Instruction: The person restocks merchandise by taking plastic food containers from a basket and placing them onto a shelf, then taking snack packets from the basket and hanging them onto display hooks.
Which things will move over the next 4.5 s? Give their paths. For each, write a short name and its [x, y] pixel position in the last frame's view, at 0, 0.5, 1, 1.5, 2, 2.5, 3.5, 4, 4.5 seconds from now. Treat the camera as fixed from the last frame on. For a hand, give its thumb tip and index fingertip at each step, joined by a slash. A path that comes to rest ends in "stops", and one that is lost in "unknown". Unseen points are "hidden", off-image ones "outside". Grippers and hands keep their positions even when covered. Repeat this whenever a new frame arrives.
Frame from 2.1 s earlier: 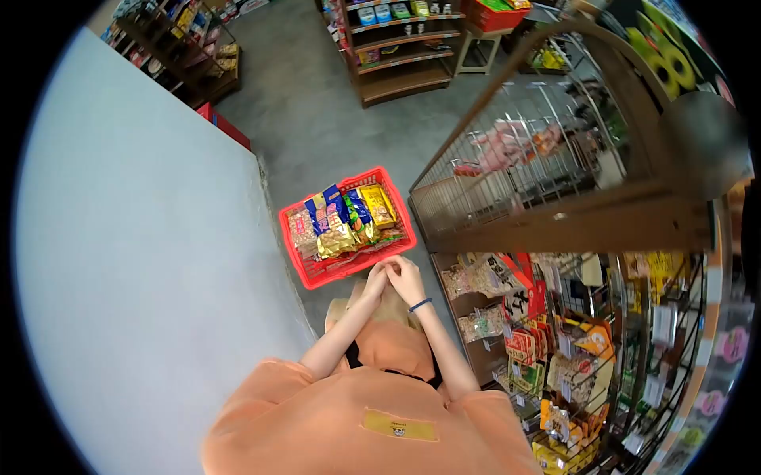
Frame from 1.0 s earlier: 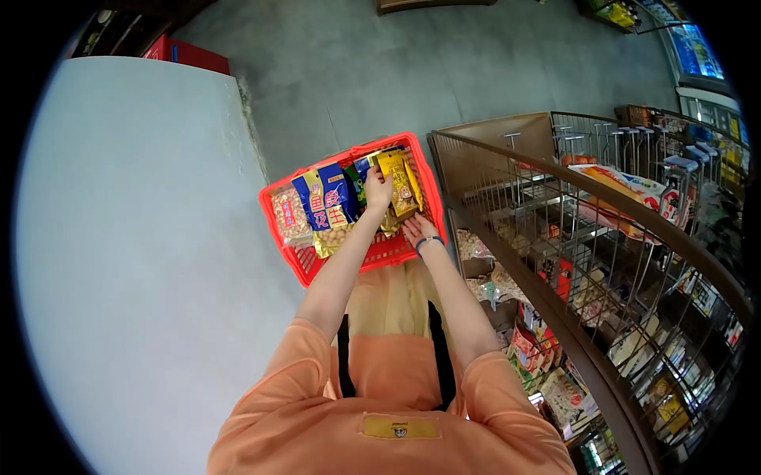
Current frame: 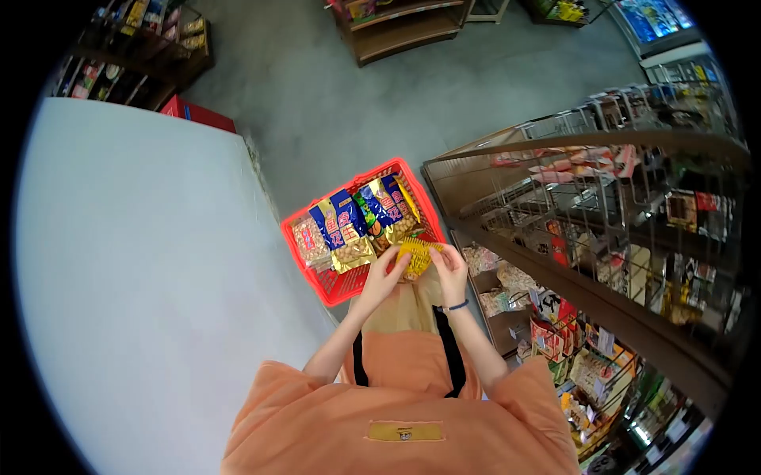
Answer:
yellow almond snack packet: [415, 258] [502, 344] [602, 395] [654, 384] [656, 385] [659, 386] [688, 335] [692, 326] [692, 326]
left hand: [406, 257]/[405, 252] [515, 355]/[517, 346] [620, 408]/[620, 401] [674, 397]/[688, 387] [678, 395]/[687, 392] [681, 395]/[690, 390] [709, 349]/[707, 345] [642, 400]/[665, 385] [414, 289]/[416, 280]
right hand: [432, 252]/[432, 244] [520, 354]/[523, 352] [619, 412]/[617, 412] [668, 409]/[666, 404] [674, 410]/[672, 407] [678, 412]/[677, 409] [707, 355]/[704, 348] [674, 381]/[680, 381] [478, 316]/[477, 311]

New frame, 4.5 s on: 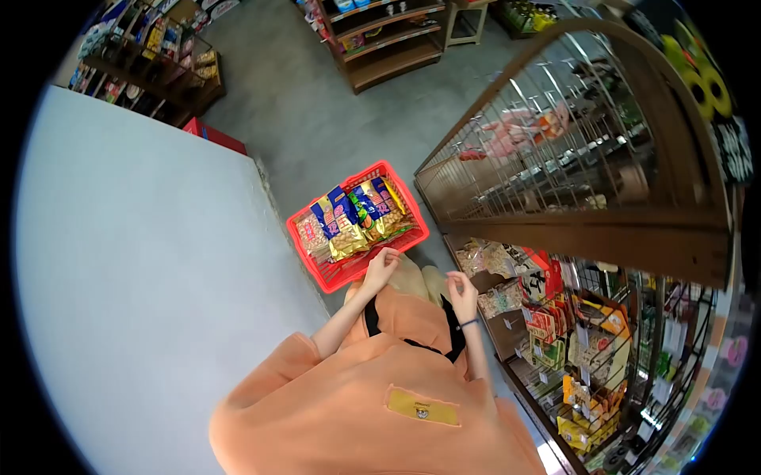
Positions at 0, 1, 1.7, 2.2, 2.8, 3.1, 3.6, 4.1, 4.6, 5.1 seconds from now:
yellow almond snack packet: [395, 196] [390, 193] [381, 190] [429, 249] [545, 386] [568, 402] [599, 374] [626, 346] [637, 337] [642, 329]
left hand: [395, 261]/[398, 253] [389, 186]/[383, 188] [379, 193]/[381, 194] [432, 240]/[430, 241] [547, 357]/[551, 348] [578, 373]/[584, 364] [622, 346]/[628, 333] [651, 317]/[652, 308] [661, 305]/[666, 299] [661, 295]/[668, 293]
right hand: [452, 279]/[451, 275] [405, 218]/[400, 220] [397, 199]/[404, 190] [445, 244]/[447, 245] [555, 366]/[553, 370] [585, 384]/[583, 384] [621, 360]/[617, 360] [647, 337]/[641, 337] [661, 331]/[658, 327] [667, 326]/[668, 321]

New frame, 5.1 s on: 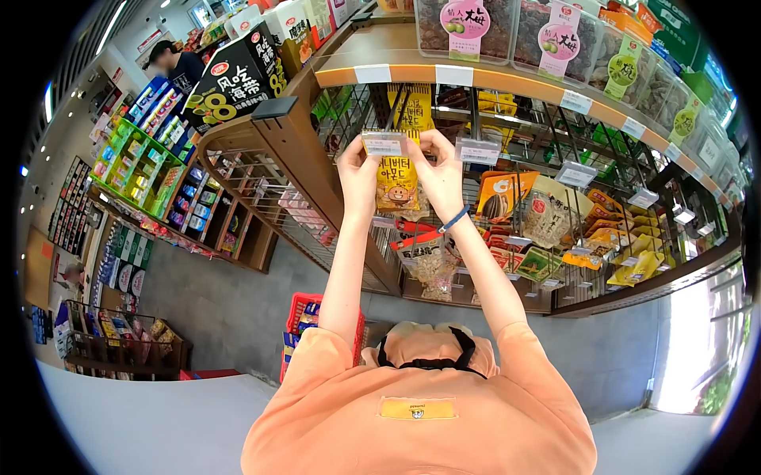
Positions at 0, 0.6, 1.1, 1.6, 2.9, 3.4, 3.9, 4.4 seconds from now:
yellow almond snack packet: [396, 175] [402, 159] [408, 127] [410, 130] [402, 163] [402, 157] stops
left hand: [380, 148]/[382, 139] [392, 127]/[386, 121] [394, 110]/[379, 97] [389, 94]/[399, 90] [380, 130]/[375, 117] [369, 140]/[370, 123] [354, 121]/[376, 105] [358, 136]/[376, 123]
right hand: [405, 144]/[413, 139] [409, 129]/[419, 129] [416, 106]/[428, 105] [429, 92]/[427, 84] [426, 124]/[415, 123] [428, 124]/[419, 104] [427, 112]/[426, 96] [424, 139]/[424, 130]

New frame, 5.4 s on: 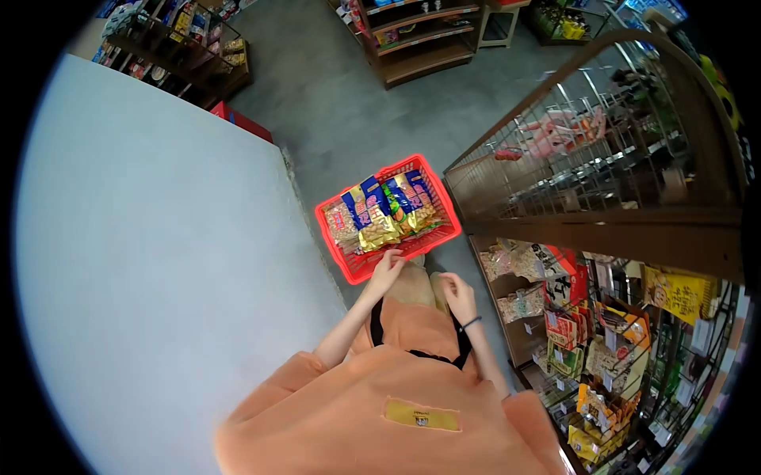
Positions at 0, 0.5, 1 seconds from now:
left hand: [402, 260]/[399, 251] [358, 244]/[355, 248] [363, 235]/[364, 239]
right hand: [445, 284]/[444, 278] [393, 209]/[393, 206] [378, 195]/[384, 192]

